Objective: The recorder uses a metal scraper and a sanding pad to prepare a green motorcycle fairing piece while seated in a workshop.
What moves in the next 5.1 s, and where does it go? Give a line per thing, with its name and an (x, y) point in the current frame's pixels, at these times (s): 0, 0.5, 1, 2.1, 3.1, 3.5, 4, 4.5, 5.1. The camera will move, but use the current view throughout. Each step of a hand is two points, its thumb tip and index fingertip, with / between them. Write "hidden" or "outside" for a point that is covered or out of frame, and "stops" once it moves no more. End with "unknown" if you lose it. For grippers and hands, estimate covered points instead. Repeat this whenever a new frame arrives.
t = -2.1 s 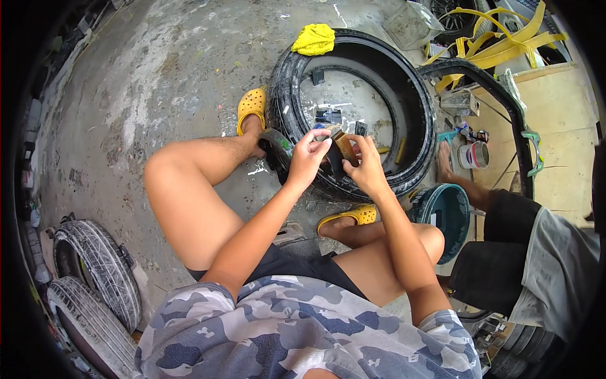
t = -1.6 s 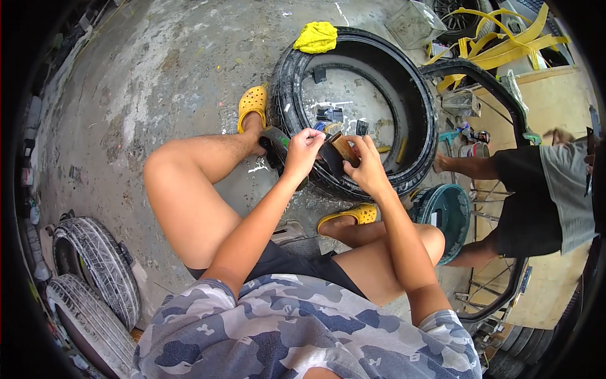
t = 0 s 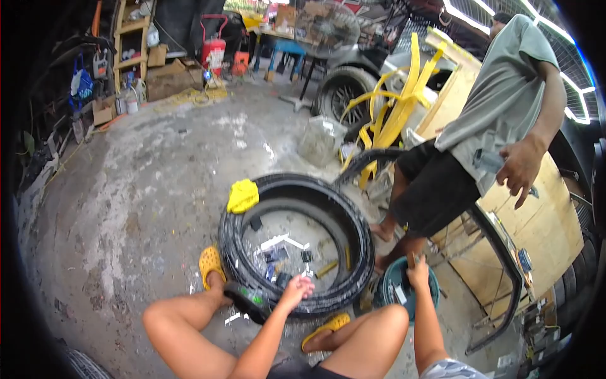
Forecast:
wooden sanding block with black sandpaper: (412, 262) (381, 293) (374, 290) (380, 296) (325, 247) (348, 261) (332, 250) (324, 245) (320, 248)
left hand: (307, 284)/(309, 279) (281, 278)/(282, 274) (273, 276)/(276, 276) (305, 244)/(298, 233) (315, 256)/(310, 256) (336, 248)/(336, 246) (325, 246)/(327, 235) (314, 239)/(317, 228) (316, 241)/(318, 228)
right hand: (409, 270)/(419, 256) (368, 291)/(371, 291) (377, 287)/(377, 285) (381, 293)/(382, 291) (339, 257)/(339, 249) (344, 257)/(343, 249) (334, 252)/(347, 232) (331, 246)/(340, 227) (321, 246)/(329, 233)

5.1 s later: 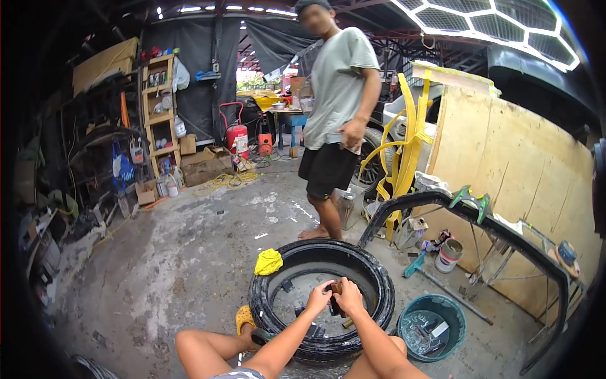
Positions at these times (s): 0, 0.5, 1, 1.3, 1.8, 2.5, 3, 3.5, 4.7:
wooden sanding block with black sandpaper: (335, 297) (331, 295) (332, 292) (333, 283) (327, 285) (322, 280) (312, 272) (308, 268) (301, 289)
left hand: (331, 291)/(333, 280) (326, 291)/(329, 279) (327, 288)/(332, 276) (327, 280)/(330, 268) (319, 276)/(320, 266) (313, 273)/(313, 269) (305, 266)/(302, 257) (300, 263)/(298, 253) (298, 285)/(295, 272)
right hand: (335, 294)/(341, 282) (332, 293)/(336, 283) (332, 290)/(338, 280) (333, 283)/(341, 270) (330, 283)/(334, 269) (325, 272)/(325, 267) (309, 276)/(313, 259) (311, 269)/(309, 256) (301, 296)/(296, 276)

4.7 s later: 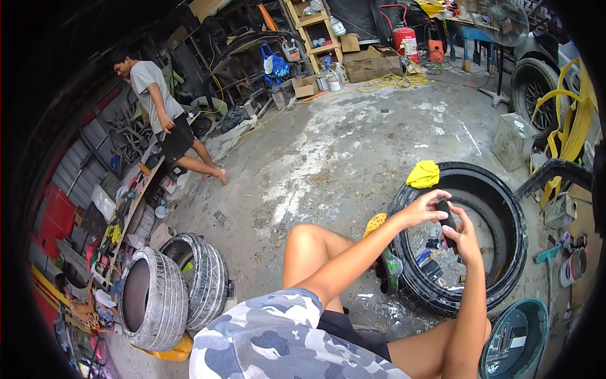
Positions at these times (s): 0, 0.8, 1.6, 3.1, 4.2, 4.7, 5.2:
wooden sanding block with black sandpaper: (446, 221) (443, 233) (436, 252) (400, 286) (404, 268) (405, 253) (407, 268)
green and black fairing piece: (389, 271) (389, 271) (390, 269) (385, 265) (377, 255) stops
left hand: (446, 215)/(448, 199) (442, 233)/(446, 219) (382, 232)/(383, 244) (396, 238)/(395, 248) (386, 232)/(389, 236) stops
right hand: (442, 229)/(448, 204) (440, 242)/(451, 218) (427, 255)/(437, 243) (401, 284)/(409, 271) (404, 268)/(406, 252) (406, 258)/(407, 243) (407, 267)/(411, 254)

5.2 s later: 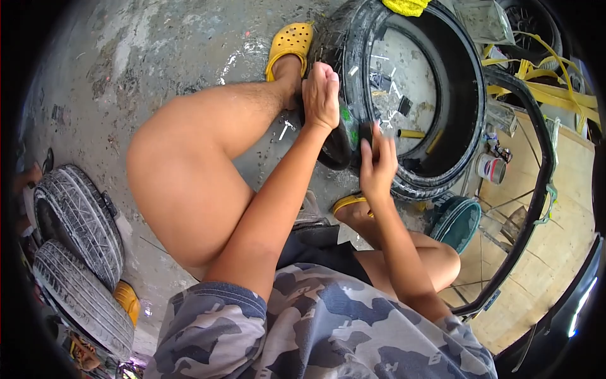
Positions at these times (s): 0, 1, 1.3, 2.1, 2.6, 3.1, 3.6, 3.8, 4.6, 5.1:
wooden sanding block with black sandpaper: (368, 140) (367, 142) (366, 138) (357, 107) (368, 137) (419, 119) (416, 130) (415, 135) (409, 155) (356, 190)
left hand: (335, 74)/(332, 75) (330, 72)/(330, 75) (328, 73)/(329, 77) (326, 71)/(327, 75) (327, 72)/(329, 76) (342, 79)/(334, 81) (347, 132)/(335, 107) (335, 148)/(334, 109) (347, 127)/(343, 104) (347, 119)/(342, 105)
right hand: (367, 138)/(376, 119) (365, 140)/(374, 119) (366, 142)/(373, 121) (360, 119)/(366, 97) (367, 137)/(376, 118) (421, 127)/(431, 112) (446, 224)/(443, 221) (444, 223)/(441, 219) (412, 153)/(411, 142) (361, 197)/(363, 183)

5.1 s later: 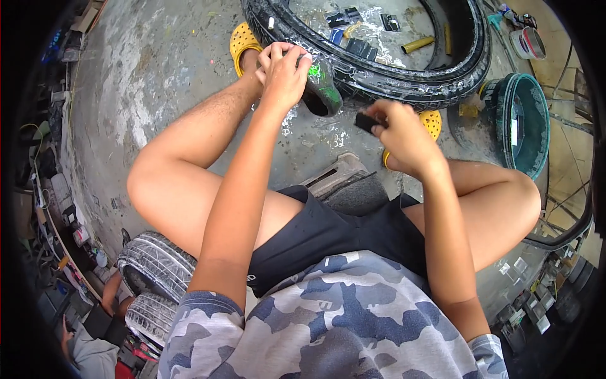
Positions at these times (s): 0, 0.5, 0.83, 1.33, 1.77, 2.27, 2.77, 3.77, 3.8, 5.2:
wooden sanding block with black sandpaper: (369, 123) (359, 132) (354, 129) (351, 129) (351, 131) (350, 132) (352, 131) (339, 75) (338, 87) (339, 75)
left hand: (315, 63)/(305, 55) (326, 81)/(301, 56) (317, 65)/(300, 57) (324, 79)/(300, 64) (322, 62)/(302, 61) (324, 68)/(302, 61) (323, 96)/(303, 59) (288, 35)/(297, 50) stops
right hand: (378, 127)/(373, 112) (366, 137)/(362, 125) (359, 135)/(358, 121) (355, 135)/(355, 125) (356, 136)/(355, 123) (355, 136)/(353, 124) (357, 136)/(355, 124) (339, 79)/(347, 57) (337, 93)/(345, 70) (342, 86)/(344, 60)

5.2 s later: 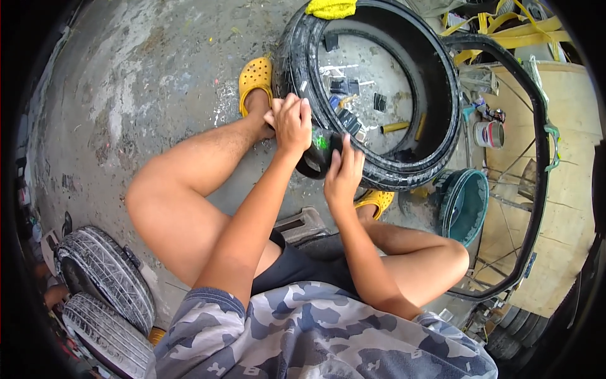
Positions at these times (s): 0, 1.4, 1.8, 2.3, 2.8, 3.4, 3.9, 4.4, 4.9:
wooden sanding block with black sandpaper: (337, 150) (336, 147) (358, 150) (358, 161) (357, 161) (360, 158) (354, 158) (351, 156) (339, 156)
left hand: (308, 101)/(307, 110) (310, 103)/(309, 110) (322, 121)/(312, 124) (319, 150)/(310, 138) (316, 154)/(303, 143) (316, 158)/(300, 144) (314, 156)/(304, 138) (319, 114)/(315, 126) (317, 116)/(323, 130)
right hand: (336, 159)/(346, 140) (334, 155)/(342, 134) (357, 145)/(366, 130) (358, 158)/(372, 146) (355, 171)/(373, 154) (349, 168)/(371, 150) (352, 162)/(368, 147) (349, 152)/(358, 135) (340, 159)/(346, 138)

